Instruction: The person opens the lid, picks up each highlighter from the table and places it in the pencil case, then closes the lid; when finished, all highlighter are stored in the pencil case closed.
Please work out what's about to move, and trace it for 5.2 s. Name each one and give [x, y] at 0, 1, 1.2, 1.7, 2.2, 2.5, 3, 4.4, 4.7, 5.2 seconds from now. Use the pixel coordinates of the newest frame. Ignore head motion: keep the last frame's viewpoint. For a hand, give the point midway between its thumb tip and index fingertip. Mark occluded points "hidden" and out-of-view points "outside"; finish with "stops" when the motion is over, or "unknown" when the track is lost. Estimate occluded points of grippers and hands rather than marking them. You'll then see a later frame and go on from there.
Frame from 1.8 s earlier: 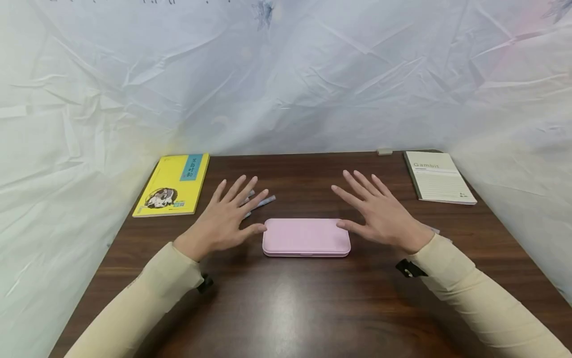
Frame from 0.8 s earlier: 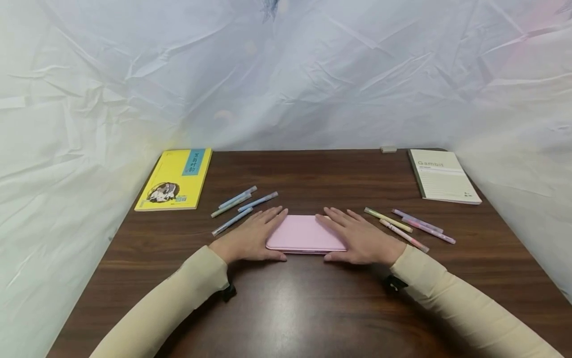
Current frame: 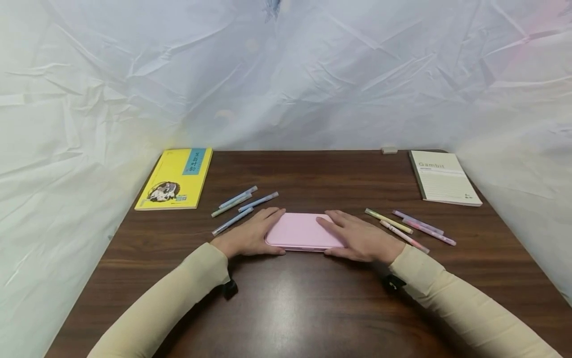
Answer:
pink pencil case: [306, 233] [312, 228] [314, 226] stops
white and coral highlighter: [405, 237] [405, 237] [405, 237] [405, 237] [405, 237] [405, 237] [405, 237] [402, 236] [401, 235] [399, 226]
left hand: [286, 232] [279, 222] [283, 223] [285, 228] stops
right hand: [324, 236] [338, 196] [343, 189] [338, 183] [342, 175] [360, 172] [409, 195] [423, 251] [422, 249] [424, 241]

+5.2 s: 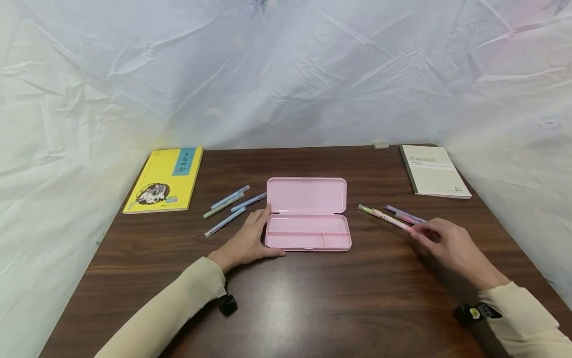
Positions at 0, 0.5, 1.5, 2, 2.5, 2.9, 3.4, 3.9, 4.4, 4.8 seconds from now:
white and coral highlighter: [392, 221] [371, 202] [301, 213] [292, 221] stops
right hand: [417, 235] [393, 215] [320, 218] [310, 224] [308, 227] [309, 225] [349, 193] [426, 201] [440, 213] [419, 221]

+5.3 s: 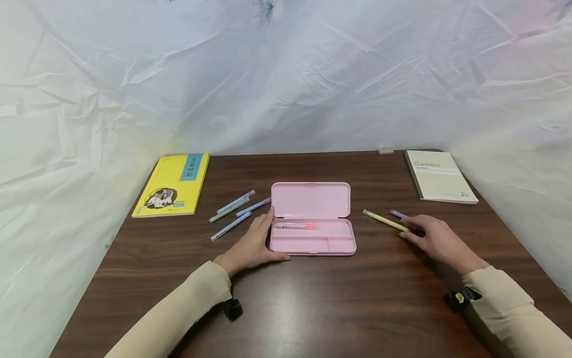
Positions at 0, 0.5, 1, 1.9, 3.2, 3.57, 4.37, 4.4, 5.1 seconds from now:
yellow highlighter: [386, 221] [383, 220] [383, 206] [347, 199] [296, 230] stops
right hand: [407, 231] [405, 231] [407, 219] [367, 207] [312, 233] [312, 232] [384, 203] [389, 204] [444, 226]

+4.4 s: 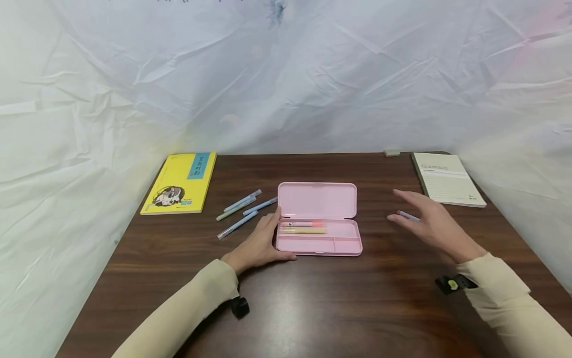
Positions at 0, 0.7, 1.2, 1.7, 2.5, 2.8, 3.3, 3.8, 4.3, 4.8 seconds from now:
pink and lilac highlighter: [433, 232] [433, 232] [433, 232] [432, 231] [425, 222] [413, 207] [377, 194] [339, 191] [318, 208] [302, 228]
right hand: [396, 205] [451, 229] [454, 237] [454, 240] [450, 231] [437, 218] [397, 202] [362, 197] [335, 211] [320, 231]

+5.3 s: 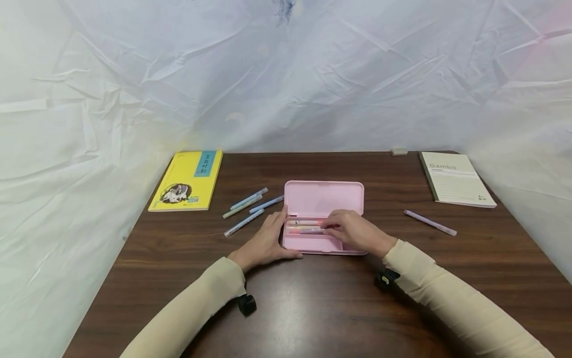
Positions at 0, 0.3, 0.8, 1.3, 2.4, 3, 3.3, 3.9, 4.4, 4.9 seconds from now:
purple highlighter: [430, 223] [430, 223] [430, 223] [430, 223] [430, 223] [432, 222] [432, 221] [428, 207] [378, 190] [332, 202]
right hand: [324, 233] [324, 234] [345, 210] [395, 201] [454, 228] [453, 231] [453, 232] [453, 218] [400, 199] [355, 207]

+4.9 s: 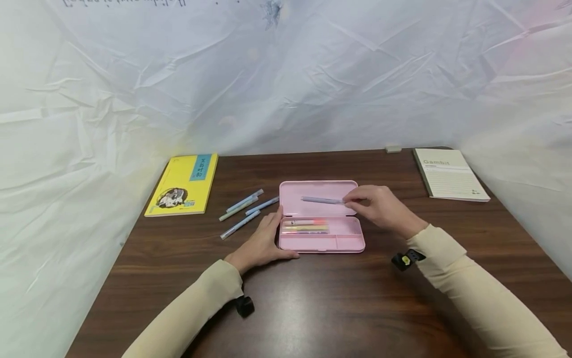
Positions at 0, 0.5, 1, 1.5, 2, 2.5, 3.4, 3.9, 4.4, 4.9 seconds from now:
purple highlighter: [324, 201] [307, 216] [305, 223] stops
right hand: [349, 205] [329, 218] [324, 226] [322, 227] [337, 220] [356, 233] stops

